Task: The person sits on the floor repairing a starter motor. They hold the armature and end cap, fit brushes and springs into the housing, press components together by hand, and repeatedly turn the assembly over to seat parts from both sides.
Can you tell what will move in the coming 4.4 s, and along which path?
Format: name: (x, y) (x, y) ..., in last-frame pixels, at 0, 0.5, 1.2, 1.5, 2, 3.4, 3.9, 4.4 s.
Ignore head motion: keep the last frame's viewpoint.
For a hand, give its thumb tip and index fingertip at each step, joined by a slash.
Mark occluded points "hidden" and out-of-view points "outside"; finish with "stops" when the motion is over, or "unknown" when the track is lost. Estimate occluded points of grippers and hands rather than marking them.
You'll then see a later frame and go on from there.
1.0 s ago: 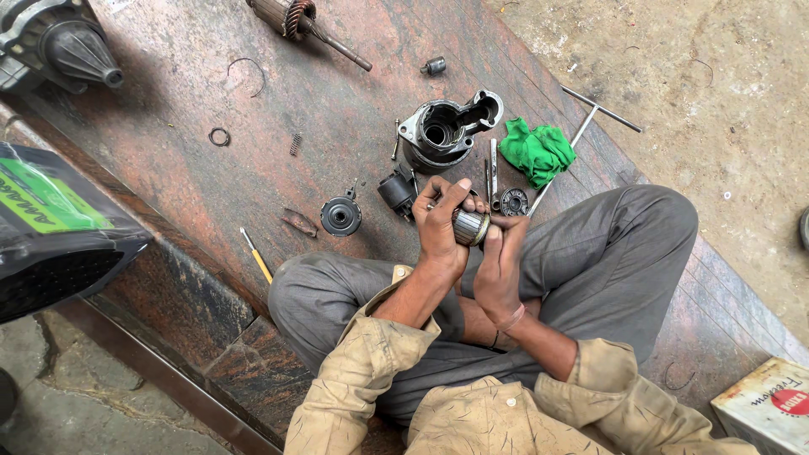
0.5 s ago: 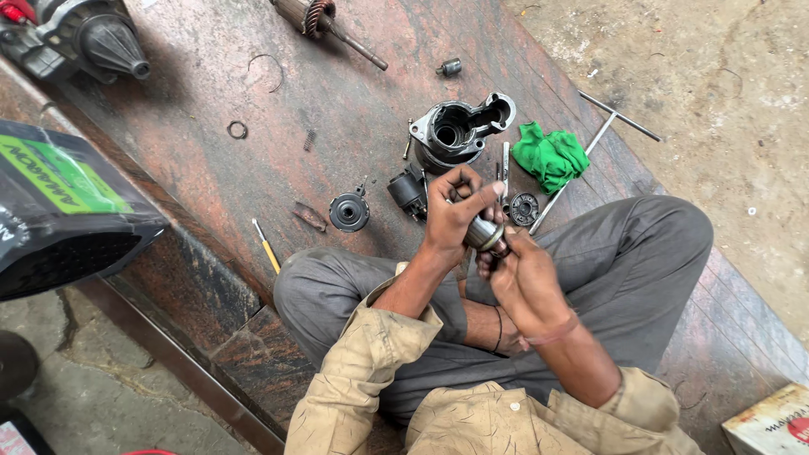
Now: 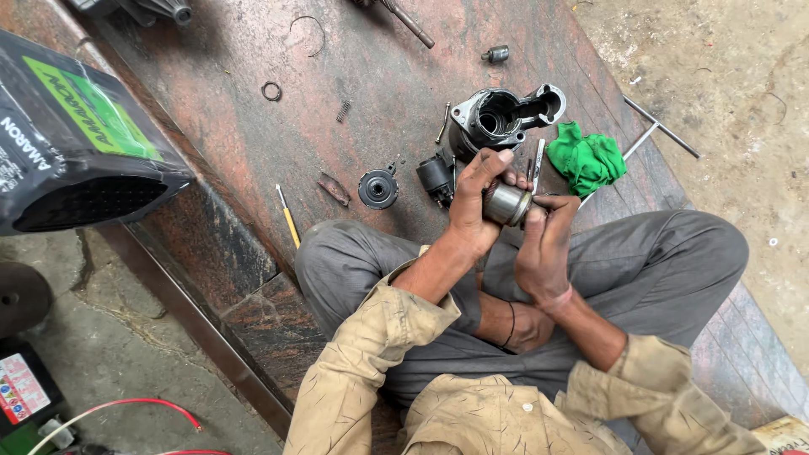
brown sandpaper strip: (541, 203) (515, 219) (521, 230) (485, 265) (514, 248) hidden (482, 256) hidden
left hand: (505, 158)/(496, 172) (489, 150)/(479, 167) (493, 154)/(481, 173) (498, 159)/(485, 173) (481, 154)/(480, 172) (474, 152)/(478, 178) (525, 173)/(513, 179) (498, 145)/(488, 161)
right hand: (531, 211)/(533, 201) (512, 219)/(521, 205) (518, 232)/(530, 218) (533, 211)/(523, 223) (553, 217)/(532, 217) (517, 220)/(528, 210) (521, 219)/(511, 225) (511, 210)/(520, 201)

